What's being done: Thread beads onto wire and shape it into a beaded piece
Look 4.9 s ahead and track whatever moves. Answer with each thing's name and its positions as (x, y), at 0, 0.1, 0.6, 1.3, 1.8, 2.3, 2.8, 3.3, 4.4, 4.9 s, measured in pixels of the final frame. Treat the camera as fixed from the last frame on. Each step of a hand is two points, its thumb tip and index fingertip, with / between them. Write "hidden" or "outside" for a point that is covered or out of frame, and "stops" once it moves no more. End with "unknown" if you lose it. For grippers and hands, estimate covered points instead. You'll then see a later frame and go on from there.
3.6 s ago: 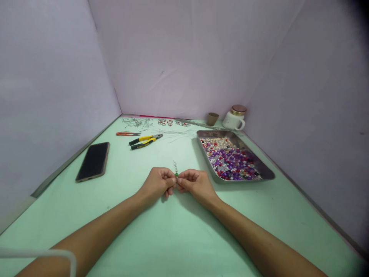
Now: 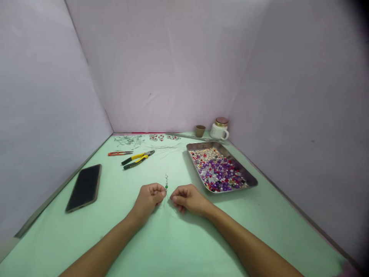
beaded wire piece with green bead: (167, 187) (168, 189) (173, 196) (174, 194) (171, 190) (169, 187) stops
left hand: (167, 192)/(165, 196) (169, 194)/(166, 199) (171, 203)/(169, 208) (173, 200)/(172, 207) (172, 196)/(171, 201) (171, 191)/(171, 197) stops
right hand: (172, 200)/(172, 202) (172, 195)/(172, 196) (174, 186)/(174, 189) (177, 184)/(177, 185) (177, 182)/(174, 184) (217, 152)/(214, 151) (213, 164)/(209, 164) (215, 164)/(210, 164) (215, 167)/(211, 166) unknown

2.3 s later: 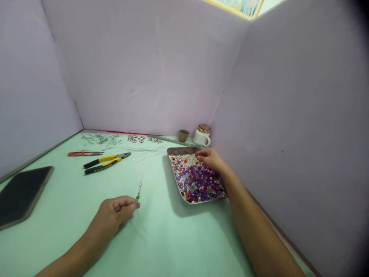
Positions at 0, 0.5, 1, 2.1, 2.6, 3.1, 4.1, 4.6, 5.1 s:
right hand: (198, 157)/(194, 156) (193, 171)/(189, 170) (195, 171)/(190, 171) (195, 174)/(190, 173) unknown

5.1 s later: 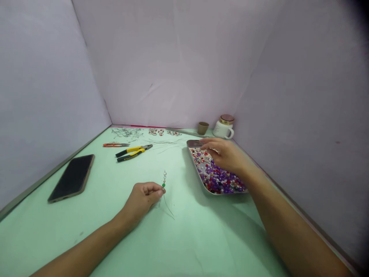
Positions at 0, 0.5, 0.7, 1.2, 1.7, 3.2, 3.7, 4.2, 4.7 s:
right hand: (212, 153)/(199, 153) (189, 181)/(179, 190) (189, 182)/(178, 191) (189, 185)/(180, 195) (188, 186)/(180, 197) (207, 153)/(208, 153) (209, 154)/(207, 155) (211, 148)/(209, 147) (211, 145)/(207, 143)

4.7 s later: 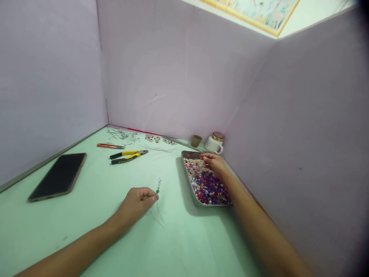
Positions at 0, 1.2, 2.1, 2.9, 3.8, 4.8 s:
beaded wire piece with green bead: (157, 192) (158, 190) (150, 180) (153, 185) (157, 192) (143, 172)
red bead: hidden hidden (166, 200) (156, 214) (157, 211) (152, 207)
left hand: (158, 198)/(157, 203) (161, 194)/(157, 201) (153, 186)/(152, 190) (153, 193)/(155, 196) (160, 199)/(158, 205) (144, 180)/(143, 181)
right hand: (204, 158)/(201, 156) (196, 173)/(193, 171) (168, 199)/(165, 200) (155, 216)/(155, 213) (159, 207)/(156, 216) (146, 238)/(136, 239)

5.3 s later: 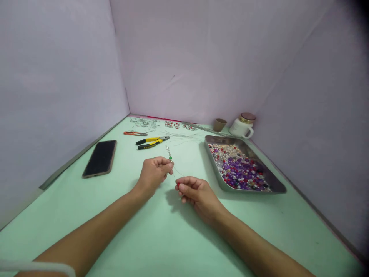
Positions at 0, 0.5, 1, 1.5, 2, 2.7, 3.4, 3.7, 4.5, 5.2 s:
beaded wire piece with green bead: (170, 158) (179, 167) (181, 170) (182, 171) (181, 184) (190, 178) (186, 187) (188, 189) (187, 186) (182, 190)
red bead: (178, 186) (183, 186) (183, 186) (183, 187) (177, 193) (187, 171) (184, 176) (187, 178) (186, 181) (178, 182)
left hand: (175, 164)/(173, 167) (181, 174)/(181, 178) (182, 176)/(181, 179) (184, 178)/(183, 182) (179, 190)/(177, 193) (166, 159)/(165, 158) (183, 174)/(182, 179) (184, 176)/(182, 181) (180, 173)/(182, 169) (179, 174)/(177, 180)
right hand: (178, 188)/(176, 185) (185, 190)/(183, 185) (184, 190)/(183, 186) (184, 188)/(183, 189) (195, 171)/(187, 189) (191, 180)/(186, 183) (192, 182)/(183, 183) (189, 185)/(183, 184) (187, 185)/(184, 185) (187, 189)/(180, 187)

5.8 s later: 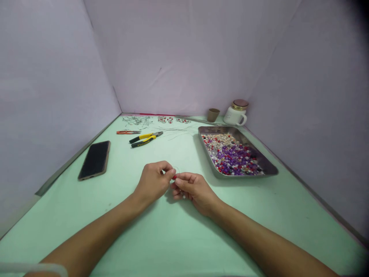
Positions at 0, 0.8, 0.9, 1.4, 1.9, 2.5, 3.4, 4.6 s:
beaded wire piece with green bead: (176, 182) (175, 183) (175, 184) (176, 180) (177, 178) (173, 185) (176, 190) (181, 170)
left hand: (174, 172)/(174, 177) (170, 174)/(171, 180) (171, 173)/(171, 179) (174, 172)/(172, 177) (174, 170)/(173, 174) (171, 173)/(168, 179) (183, 180)/(175, 186) (169, 168)/(167, 176)
right hand: (176, 180)/(172, 180) (173, 178)/(173, 186) (173, 178)/(173, 186) (176, 178)/(177, 191) (178, 176)/(177, 186) (175, 185)/(179, 197) (174, 194)/(172, 203) (182, 170)/(179, 174)

